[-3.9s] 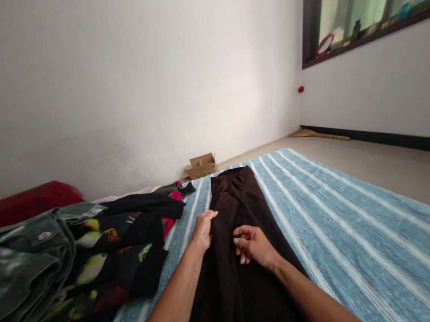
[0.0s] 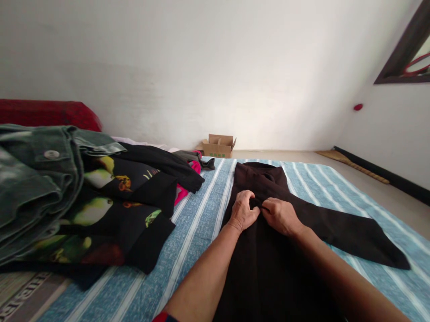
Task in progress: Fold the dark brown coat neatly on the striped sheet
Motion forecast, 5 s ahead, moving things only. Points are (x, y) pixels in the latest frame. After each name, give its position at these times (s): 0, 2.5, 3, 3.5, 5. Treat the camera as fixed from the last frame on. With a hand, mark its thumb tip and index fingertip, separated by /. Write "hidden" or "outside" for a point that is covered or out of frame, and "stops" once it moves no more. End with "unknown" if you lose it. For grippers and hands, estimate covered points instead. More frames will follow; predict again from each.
left hand: (254, 208)/(256, 199) (253, 201)/(254, 200) (256, 199)/(252, 205) (251, 202)/(256, 201) (254, 204)/(254, 206)

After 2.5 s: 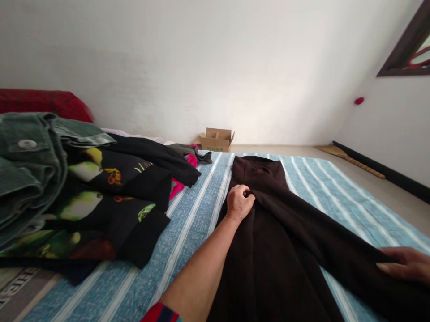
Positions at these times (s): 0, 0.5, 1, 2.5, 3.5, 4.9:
dark brown coat: (270, 234) (270, 234) (267, 235) (268, 236) (269, 236) (261, 233)

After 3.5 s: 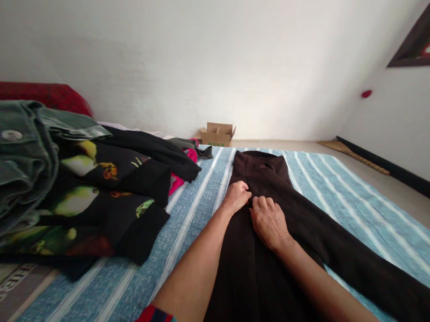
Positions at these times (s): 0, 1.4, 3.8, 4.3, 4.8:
dark brown coat: (270, 233) (263, 230) (259, 223) (259, 250) (260, 241)
left hand: (250, 194)/(250, 191) (252, 197)/(256, 189) (252, 192)/(255, 170) (253, 192)/(254, 171) unknown

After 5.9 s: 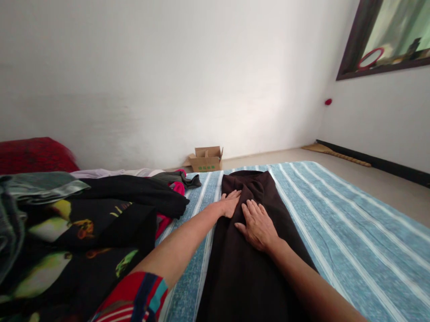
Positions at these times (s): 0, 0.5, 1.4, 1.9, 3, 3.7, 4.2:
dark brown coat: (251, 243) (252, 239) (252, 241) (253, 240) (254, 258) (268, 310) (268, 310)
left hand: (242, 218)/(246, 195) (240, 200)/(246, 195) (248, 189)/(251, 184) (250, 196)/(248, 188) (261, 269)/(245, 235) outside/(256, 290) outside
right hand: (237, 222)/(242, 203) (236, 224)/(240, 203) (236, 223)/(239, 208) (239, 222)/(240, 205) (250, 235)/(248, 220) outside/(265, 320) outside

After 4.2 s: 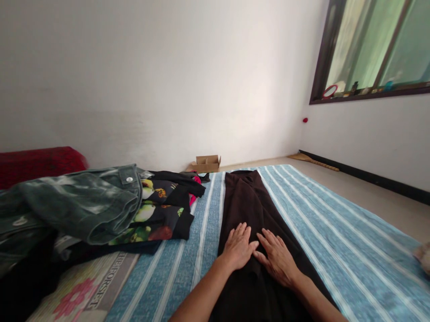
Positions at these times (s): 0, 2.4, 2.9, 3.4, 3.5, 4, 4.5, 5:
left hand: (256, 242)/(250, 228) (241, 291)/(240, 263) (237, 288)/(238, 262) (237, 288)/(238, 263) (238, 289)/(238, 264) (240, 287)/(239, 261) (244, 284)/(242, 258) (245, 283)/(242, 259)

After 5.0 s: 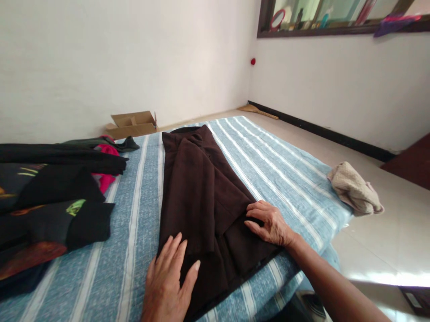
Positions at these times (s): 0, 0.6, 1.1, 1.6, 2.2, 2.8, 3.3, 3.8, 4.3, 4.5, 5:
dark brown coat: (200, 192) (200, 192) (200, 192) (200, 192) (200, 192) (200, 192) (200, 192) (200, 192) (208, 204) stops
left hand: (196, 263)/(189, 240) (196, 261)/(189, 239) (195, 261)/(190, 240) (195, 261)/(190, 241) (194, 261)/(190, 241) (193, 267)/(190, 246) (193, 285)/(194, 257) (170, 271)/(172, 250) (156, 261)/(160, 250) (158, 260)/(162, 248) (159, 266)/(165, 251)
right hand: (247, 224)/(247, 221) (222, 256)/(227, 246) (204, 267)/(205, 245) (205, 269)/(206, 246) (203, 274)/(206, 248) (203, 291)/(204, 246) (210, 304)/(200, 254) (224, 215)/(225, 202) (236, 197)/(237, 192) (236, 200)/(236, 192) (238, 203)/(237, 195)

